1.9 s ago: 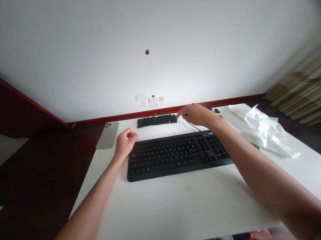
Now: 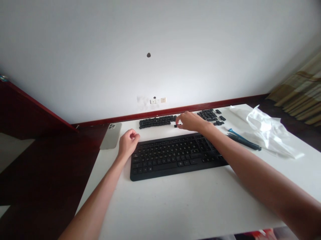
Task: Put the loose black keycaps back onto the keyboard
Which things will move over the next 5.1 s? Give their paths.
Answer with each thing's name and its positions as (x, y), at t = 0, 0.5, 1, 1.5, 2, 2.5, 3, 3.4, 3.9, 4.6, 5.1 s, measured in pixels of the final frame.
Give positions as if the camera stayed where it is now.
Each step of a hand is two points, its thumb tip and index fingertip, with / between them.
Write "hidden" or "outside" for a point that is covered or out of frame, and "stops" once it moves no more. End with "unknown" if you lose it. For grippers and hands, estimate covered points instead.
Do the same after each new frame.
wide black keycap (Enter): (177, 126) (181, 134) (181, 134) (182, 130) (179, 127) (178, 128) (177, 129) (195, 132) (195, 149) stops
right hand: (180, 125)/(177, 124) (182, 130)/(180, 130) (183, 131)/(182, 131) (184, 130)/(182, 130) (181, 129)/(180, 128) (179, 128)/(177, 128) (181, 129)/(176, 129) (197, 136)/(193, 133) (200, 151)/(198, 151) (199, 151)/(197, 152) (197, 150)/(197, 152)

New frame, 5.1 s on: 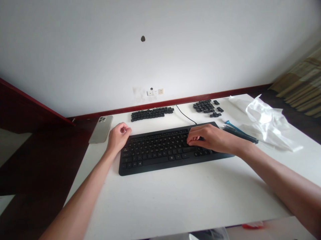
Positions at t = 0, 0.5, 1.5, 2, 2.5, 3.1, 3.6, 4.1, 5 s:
medium black keycap: (170, 112) (170, 112) (170, 112) (170, 112) (170, 112) (177, 122) (178, 123) (179, 124) (187, 139)
right hand: (189, 143)/(189, 146) (188, 145)/(190, 141) (190, 135)/(195, 131) (178, 121)/(172, 114) (179, 116)/(172, 108) (179, 115)/(174, 113) (178, 122)/(180, 123) (181, 123)/(179, 125) (191, 139)/(185, 139)

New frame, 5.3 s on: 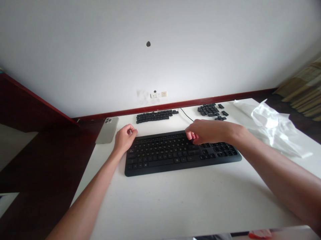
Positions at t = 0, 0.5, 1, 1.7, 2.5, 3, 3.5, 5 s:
wide black keycap (Backspace): (176, 113) (176, 113) (176, 113) (176, 113) (176, 113) (176, 112) (180, 118) (191, 138)
right hand: (196, 142)/(191, 142) (196, 142)/(193, 143) (196, 139)/(195, 140) (193, 141)/(196, 139) (185, 133)/(185, 130) (184, 118)/(177, 110) (187, 118)/(180, 113) (191, 138)/(190, 137)

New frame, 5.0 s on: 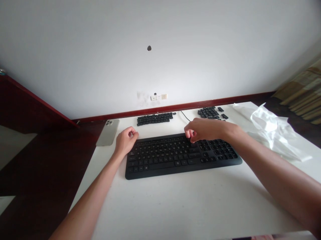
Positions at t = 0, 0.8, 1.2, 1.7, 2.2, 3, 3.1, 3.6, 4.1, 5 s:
right hand: (192, 141)/(191, 140) (192, 142)/(191, 141) (192, 140)/(189, 139) (191, 141)/(189, 140) (192, 143)/(191, 141) (191, 143)/(184, 133) (191, 143)/(184, 133) (191, 143)/(185, 134) stops

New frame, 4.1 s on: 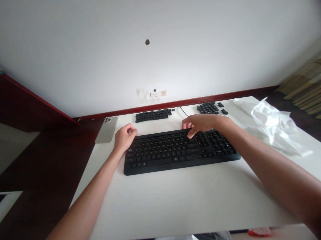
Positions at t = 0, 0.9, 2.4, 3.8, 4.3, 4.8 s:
small black keycap: (173, 110) (173, 110) (173, 110) (190, 131) (191, 132) (193, 123)
right hand: (188, 138)/(184, 131) (189, 139)/(186, 131) (174, 112)/(171, 109) (192, 131)/(189, 132) (194, 134)/(192, 135) (195, 125)/(191, 124)

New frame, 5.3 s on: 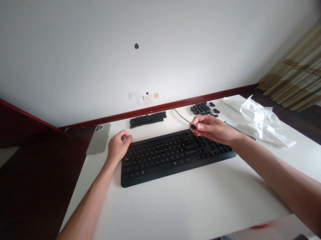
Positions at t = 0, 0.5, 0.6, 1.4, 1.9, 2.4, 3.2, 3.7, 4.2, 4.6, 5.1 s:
small black keycap: (193, 127) (187, 131) (187, 132) (187, 135) stops
right hand: (195, 127)/(194, 128) (188, 132)/(186, 130) (188, 133)/(185, 131) (189, 133)/(186, 135) (193, 134)/(185, 137) (196, 135)/(187, 137) (192, 130)/(187, 135) (190, 124)/(180, 122) (173, 117)/(164, 108) (173, 118)/(164, 111) (173, 117)/(167, 113)

